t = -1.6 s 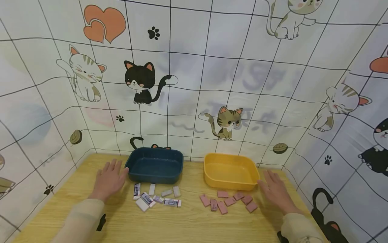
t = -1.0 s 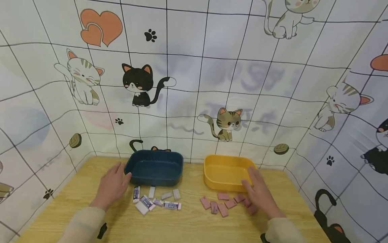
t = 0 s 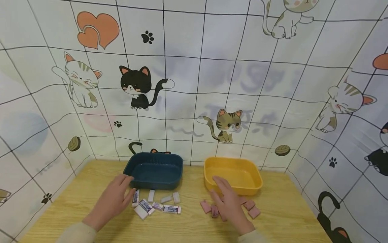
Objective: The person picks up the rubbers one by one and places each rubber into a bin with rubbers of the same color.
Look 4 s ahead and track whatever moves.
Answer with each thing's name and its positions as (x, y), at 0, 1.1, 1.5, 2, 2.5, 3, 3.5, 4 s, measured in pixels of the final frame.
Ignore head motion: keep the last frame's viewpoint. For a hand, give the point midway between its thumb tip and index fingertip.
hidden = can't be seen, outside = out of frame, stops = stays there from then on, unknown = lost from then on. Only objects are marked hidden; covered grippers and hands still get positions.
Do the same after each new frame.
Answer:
white eraser with blue label: (136, 197) (136, 197) (136, 197) (136, 197) (134, 197) (132, 194) (132, 181) (136, 170)
left hand: (137, 184) (140, 201) (138, 202) (138, 203) (138, 203) (137, 196) (136, 183) (140, 172)
right hand: (214, 184) (189, 194) (185, 196) (181, 198) stops

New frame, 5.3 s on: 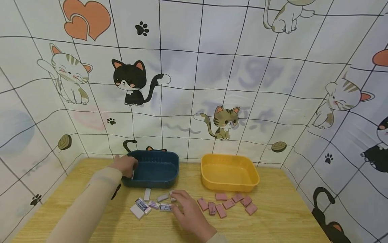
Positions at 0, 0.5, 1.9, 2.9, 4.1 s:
left hand: (135, 171) (140, 167) (162, 184) (183, 199) (193, 198)
right hand: (172, 200) (177, 200) (202, 195) (204, 205) (205, 198)

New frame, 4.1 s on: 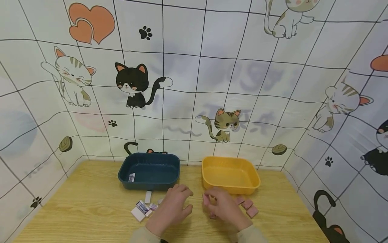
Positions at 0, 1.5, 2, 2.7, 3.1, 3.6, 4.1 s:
pink eraser: (206, 200) (209, 178) (210, 180) stops
left hand: (194, 201) (200, 203) (200, 203) (187, 200) (175, 202) (159, 203) (147, 204)
right hand: (206, 200) (211, 180) (212, 182) (212, 172) (207, 178) (201, 185) (194, 191)

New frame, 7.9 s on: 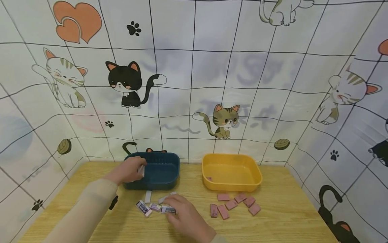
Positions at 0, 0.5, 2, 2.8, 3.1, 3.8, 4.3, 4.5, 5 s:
plain white eraser: (141, 171) (142, 175) (139, 179) stops
left hand: (146, 172) (145, 174) (155, 168) (166, 177) (171, 181) (183, 191) (190, 197) (194, 199) (198, 201)
right hand: (166, 208) (166, 206) (175, 204) (193, 198) (202, 194) (212, 199) (215, 206) (214, 211) (216, 217)

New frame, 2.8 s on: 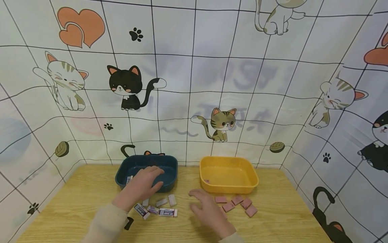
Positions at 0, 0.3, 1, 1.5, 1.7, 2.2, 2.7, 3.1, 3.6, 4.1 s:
pink eraser with dark marking: (211, 212) (211, 212) (211, 212) (211, 212) (211, 212) (211, 212) (210, 213) (211, 206) (219, 189) (219, 179)
left hand: (165, 179) (170, 183) (182, 193) (188, 199) (192, 200) (197, 202) (199, 203) (200, 203) (202, 203) (205, 205)
right hand: (191, 199) (200, 196) (210, 200) (212, 208) (211, 212) (213, 218) (213, 217) (213, 210) (220, 192) (221, 182)

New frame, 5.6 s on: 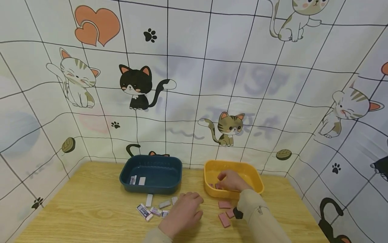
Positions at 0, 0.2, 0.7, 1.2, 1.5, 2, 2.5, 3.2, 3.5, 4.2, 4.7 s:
white eraser with blue label: (145, 212) (145, 212) (145, 212) (145, 212) (145, 212) (147, 213) (149, 215) (142, 215) (141, 215) (145, 197) (149, 180)
left hand: (204, 209) (202, 207) (194, 206) (181, 206) (174, 207) (160, 214) (151, 215) (144, 215) (142, 214) (147, 194) (151, 178)
right hand: (219, 183) (221, 181) (216, 181) (209, 190) (204, 194) (197, 200) (191, 206) (187, 210) (185, 212) (183, 209) (183, 208)

